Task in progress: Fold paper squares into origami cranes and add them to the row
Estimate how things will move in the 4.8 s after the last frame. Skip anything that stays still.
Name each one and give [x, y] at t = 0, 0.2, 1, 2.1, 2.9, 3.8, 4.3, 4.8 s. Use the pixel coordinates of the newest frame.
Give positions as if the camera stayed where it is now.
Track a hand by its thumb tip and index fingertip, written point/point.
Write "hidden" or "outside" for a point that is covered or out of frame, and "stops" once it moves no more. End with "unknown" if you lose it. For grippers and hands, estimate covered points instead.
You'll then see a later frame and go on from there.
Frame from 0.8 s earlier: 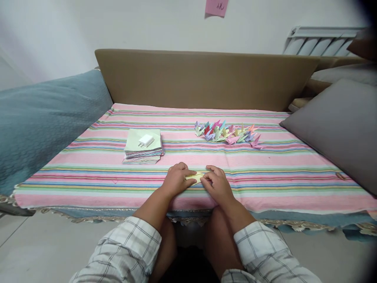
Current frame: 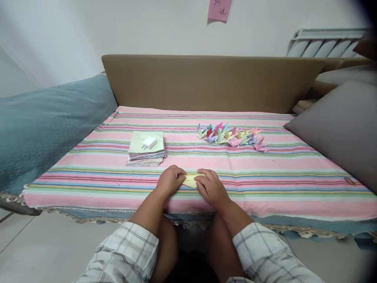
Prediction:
left hand: [184, 177]/[187, 177] [182, 177]/[184, 177] [189, 186]/[186, 184] [183, 181]/[184, 174] stops

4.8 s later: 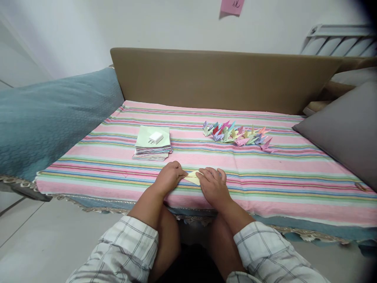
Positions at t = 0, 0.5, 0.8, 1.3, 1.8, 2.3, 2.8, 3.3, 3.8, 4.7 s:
pale yellow origami paper: [194, 177] [193, 176] [198, 177] [202, 176] stops
left hand: [185, 175]/[188, 175] [178, 172]/[184, 172] [191, 186]/[202, 170] [196, 193]/[202, 174] [197, 195]/[204, 181] stops
right hand: [200, 180]/[196, 174] [200, 180]/[195, 175] [200, 181]/[195, 174] [207, 180]/[204, 176] [208, 179]/[206, 176] [211, 177]/[212, 171] [212, 176]/[210, 175] [212, 175]/[210, 176] [214, 175]/[210, 171] [209, 170]/[212, 176]

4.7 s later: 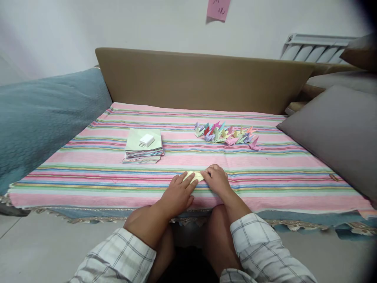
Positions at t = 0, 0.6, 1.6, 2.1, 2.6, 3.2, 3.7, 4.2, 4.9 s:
right hand: [202, 171]/[205, 177] [201, 173]/[205, 177] [208, 169]/[207, 176] [206, 172]/[208, 175] [203, 185]/[202, 170] [202, 187]/[212, 166] [194, 197]/[196, 175] [199, 200]/[197, 181] [183, 199]/[188, 173]

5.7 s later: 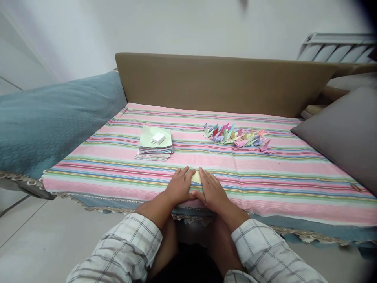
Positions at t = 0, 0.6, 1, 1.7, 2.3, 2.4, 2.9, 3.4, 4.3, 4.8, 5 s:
pale yellow origami paper: [196, 178] [194, 176] [193, 176] [200, 175] [203, 175] [199, 174] [199, 175] [204, 173] [202, 175] [198, 177] [198, 176]
left hand: [195, 195]/[195, 171] [186, 201]/[198, 182] [181, 199]/[189, 180] [189, 193]/[200, 177] [191, 193]/[200, 182] [193, 193]/[201, 181] [193, 193]/[200, 181] [195, 195]/[200, 179] [191, 192]/[199, 181] stops
right hand: [191, 194]/[199, 169] [189, 195]/[197, 173] [190, 195]/[196, 173] [200, 203]/[198, 180] [209, 185]/[218, 171] [194, 194]/[199, 171] [195, 191]/[199, 170] [189, 195]/[193, 171] [212, 190]/[215, 176] [191, 191]/[193, 169] [193, 188]/[196, 167]

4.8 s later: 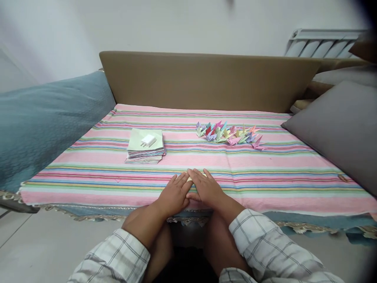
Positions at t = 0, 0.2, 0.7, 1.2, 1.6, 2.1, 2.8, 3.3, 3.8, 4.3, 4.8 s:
left hand: [187, 197]/[193, 181] [186, 196]/[193, 183] [185, 195]/[193, 183] [185, 195]/[193, 184] [184, 195]/[193, 184] [184, 195]/[193, 183] [183, 196]/[190, 183] [173, 182]/[174, 178] [187, 198]/[195, 185] [187, 199]/[195, 186] [187, 200]/[193, 187]
right hand: [184, 195]/[186, 171] [186, 191]/[189, 168] [187, 186]/[190, 172] [187, 188]/[191, 171] [198, 188]/[205, 170] [204, 192]/[208, 177] unknown

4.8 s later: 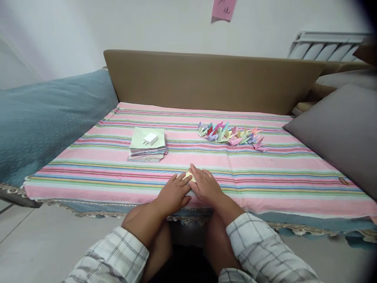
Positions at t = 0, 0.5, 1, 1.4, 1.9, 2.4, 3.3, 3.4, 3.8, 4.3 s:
left hand: [188, 199]/[194, 186] [188, 199]/[195, 186] [188, 198]/[196, 185] [188, 198]/[194, 184] [190, 184]/[188, 183] [191, 182]/[190, 182] [194, 182]/[192, 180] [195, 182]/[193, 182] [194, 178]/[193, 182] [191, 178]/[188, 182]
right hand: [191, 182]/[190, 164] [195, 182]/[190, 166] [206, 177]/[204, 165] [196, 192]/[194, 177] [198, 186]/[193, 178] [198, 182]/[197, 182] [199, 179]/[199, 181] stops

